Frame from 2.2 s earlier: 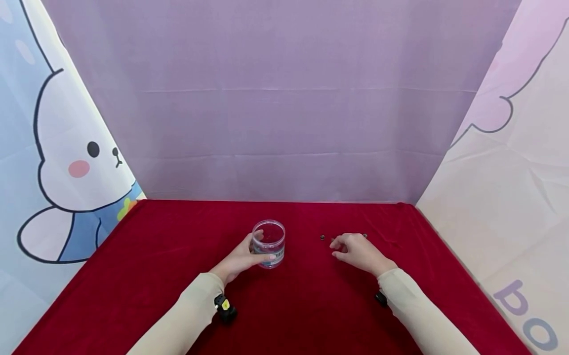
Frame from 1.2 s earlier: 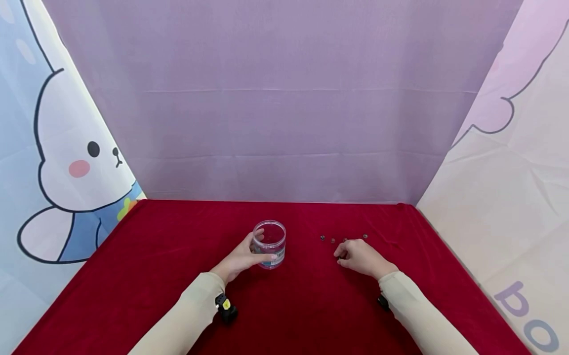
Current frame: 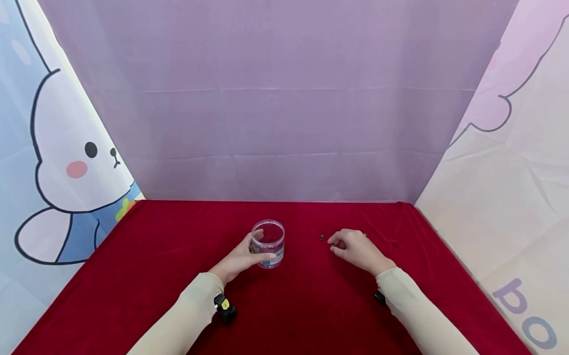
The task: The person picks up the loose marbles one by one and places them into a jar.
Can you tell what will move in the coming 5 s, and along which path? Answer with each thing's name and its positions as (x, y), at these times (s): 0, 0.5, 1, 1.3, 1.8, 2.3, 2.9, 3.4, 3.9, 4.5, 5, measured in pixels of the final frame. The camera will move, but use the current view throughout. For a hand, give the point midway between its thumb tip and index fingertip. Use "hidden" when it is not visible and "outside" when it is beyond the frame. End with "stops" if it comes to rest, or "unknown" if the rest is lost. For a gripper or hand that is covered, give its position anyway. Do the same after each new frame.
greenish glass marble: (333, 246) (326, 241) (316, 235) (309, 233) (298, 228) (289, 227) (282, 228) hidden hidden hidden hidden
right hand: (329, 249) (324, 244) (312, 239) (304, 237) (293, 232) (285, 230) (277, 231) (273, 232) (276, 232) (286, 233) (298, 235)

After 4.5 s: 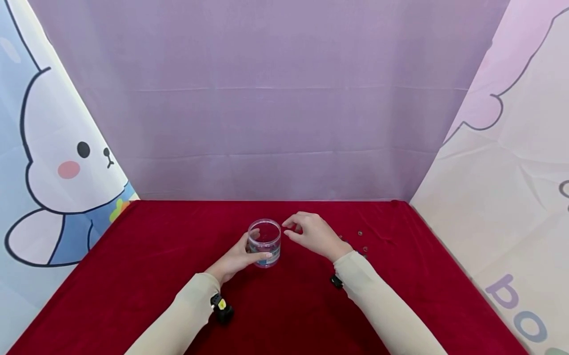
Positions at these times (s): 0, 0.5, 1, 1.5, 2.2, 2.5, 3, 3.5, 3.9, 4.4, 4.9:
right hand: (282, 232) (294, 234) (304, 239) (321, 241) (346, 250) (350, 251) (350, 254) (347, 254) (347, 254) (347, 254) (344, 251)

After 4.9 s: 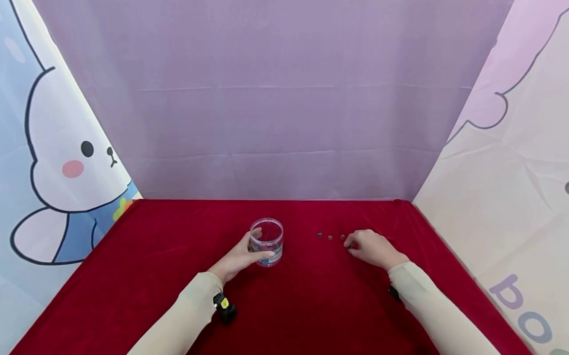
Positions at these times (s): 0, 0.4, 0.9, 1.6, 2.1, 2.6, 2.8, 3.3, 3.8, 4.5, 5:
blue glass marble: (349, 248) (344, 245) (337, 240) (320, 234) (310, 231) (298, 227) (295, 226) (285, 225) (280, 227) hidden hidden
right hand: (347, 250) (342, 247) (333, 243) (317, 237) (306, 234) (294, 231) (290, 230) (281, 229) (275, 230) (272, 231) (278, 232)

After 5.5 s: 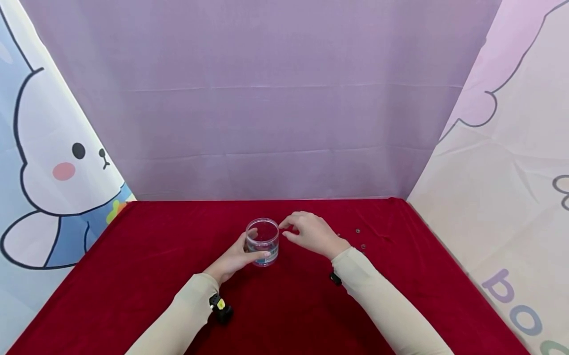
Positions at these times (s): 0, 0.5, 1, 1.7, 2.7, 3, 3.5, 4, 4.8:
right hand: (280, 233) (290, 235) (303, 237) (322, 238) (348, 244) (353, 247) (358, 252) (360, 256) (359, 257)

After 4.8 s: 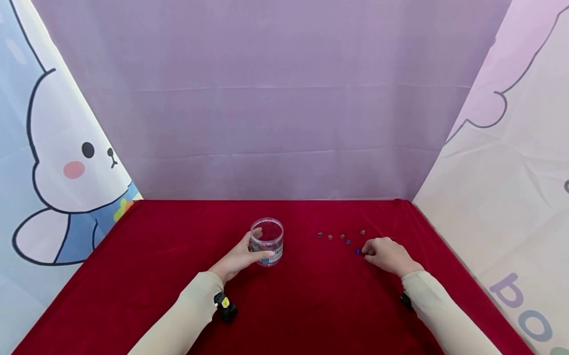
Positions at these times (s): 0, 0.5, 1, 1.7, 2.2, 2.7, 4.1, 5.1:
amber glass marble: (365, 254) (365, 252) (364, 247) (356, 240) (345, 235) (332, 231) (297, 223) (280, 223)
right hand: (363, 258) (363, 256) (361, 251) (353, 242) (343, 238) (328, 234) (293, 226) (276, 227)

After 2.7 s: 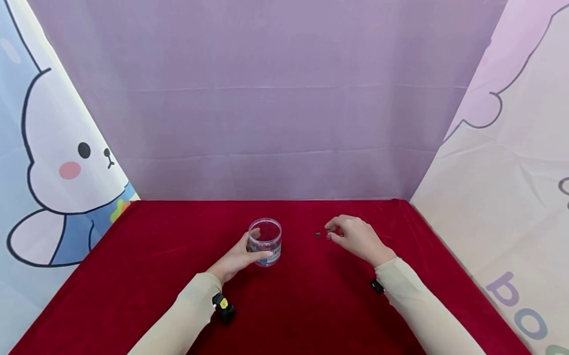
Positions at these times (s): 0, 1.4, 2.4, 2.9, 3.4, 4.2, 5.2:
amber glass marble: (330, 231) (295, 223) (278, 223) (273, 225) hidden hidden hidden
right hand: (326, 234) (291, 226) (274, 228) (269, 230) (267, 231) (276, 230) (297, 230)

